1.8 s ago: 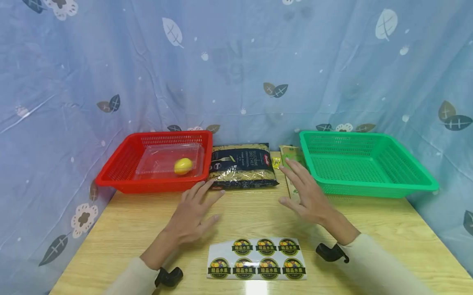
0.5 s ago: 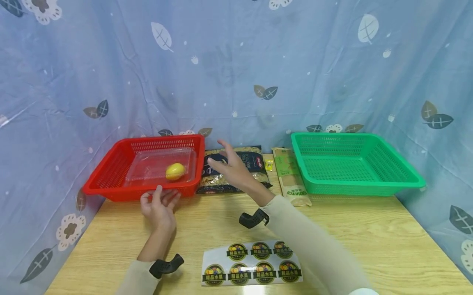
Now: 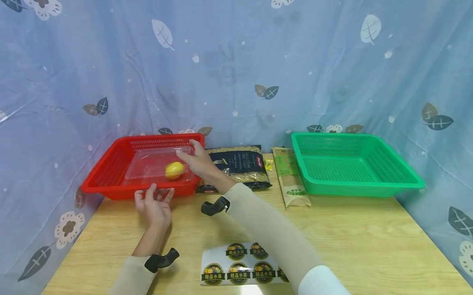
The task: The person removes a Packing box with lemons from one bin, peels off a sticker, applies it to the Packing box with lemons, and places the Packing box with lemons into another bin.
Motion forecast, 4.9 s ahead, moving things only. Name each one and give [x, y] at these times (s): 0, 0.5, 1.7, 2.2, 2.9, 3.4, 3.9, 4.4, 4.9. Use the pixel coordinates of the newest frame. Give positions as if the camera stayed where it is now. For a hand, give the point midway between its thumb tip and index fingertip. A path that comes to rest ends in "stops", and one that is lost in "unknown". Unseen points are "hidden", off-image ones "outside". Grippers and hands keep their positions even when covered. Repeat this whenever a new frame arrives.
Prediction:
clear plastic box with a lemon: [161, 166] [159, 166] [148, 167] [148, 165] [161, 158] [183, 159] [213, 166] [224, 175] [237, 189]
right hand: [183, 145] [175, 153] [172, 163] [176, 156] [194, 144] [222, 145] [251, 155] [263, 168] [278, 182]

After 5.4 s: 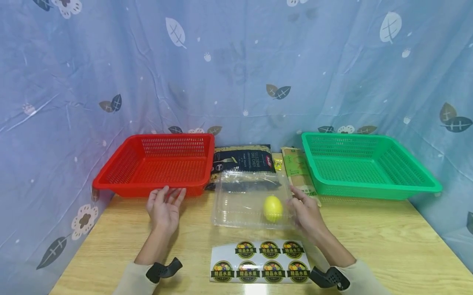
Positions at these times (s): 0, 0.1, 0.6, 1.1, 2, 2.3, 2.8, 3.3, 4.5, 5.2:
round black and gold sticker: [245, 249] [245, 249] [245, 249] [245, 249] [245, 249] [245, 249] [245, 249] [244, 252] [244, 261] [243, 266]
left hand: [165, 188] [165, 188] [169, 189] [173, 194] [218, 241] [226, 257] [230, 261] stops
right hand: [291, 194] [290, 195] [289, 196] [289, 196] [283, 215] [266, 241] [251, 259] [246, 254] [249, 257] [245, 266]

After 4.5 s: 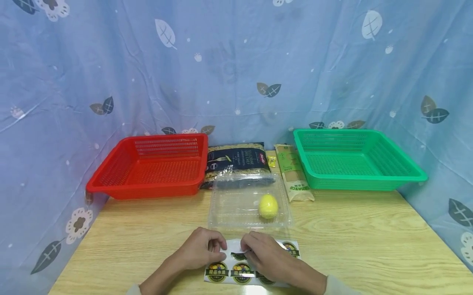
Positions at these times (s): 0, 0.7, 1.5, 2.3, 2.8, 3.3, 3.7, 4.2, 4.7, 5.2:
round black and gold sticker: [239, 255] [239, 259] [242, 235] [248, 206] [250, 197] [249, 192] stops
left hand: [226, 256] [226, 257] [227, 254] [234, 206] [241, 199] [241, 194] [241, 194] [241, 193] [235, 186] [218, 193]
right hand: [245, 252] [241, 260] [244, 236] [250, 206] [249, 195] [249, 190] [249, 190] [249, 195] [248, 187] [290, 163]

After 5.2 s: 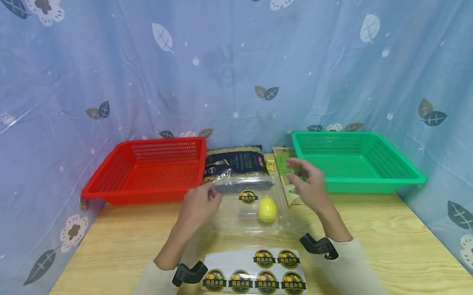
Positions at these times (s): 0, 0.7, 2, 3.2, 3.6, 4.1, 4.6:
clear plastic box with a lemon: [248, 205] [249, 204] [268, 174] [324, 141] [337, 146] [338, 158] [339, 160]
round black and gold sticker: [248, 197] [250, 197] [265, 166] [319, 129] [334, 134] [341, 154] [339, 157]
left hand: [216, 198] [217, 200] [230, 176] [288, 140] [307, 139] [323, 153] [320, 163]
right hand: [289, 167] [385, 175] stops

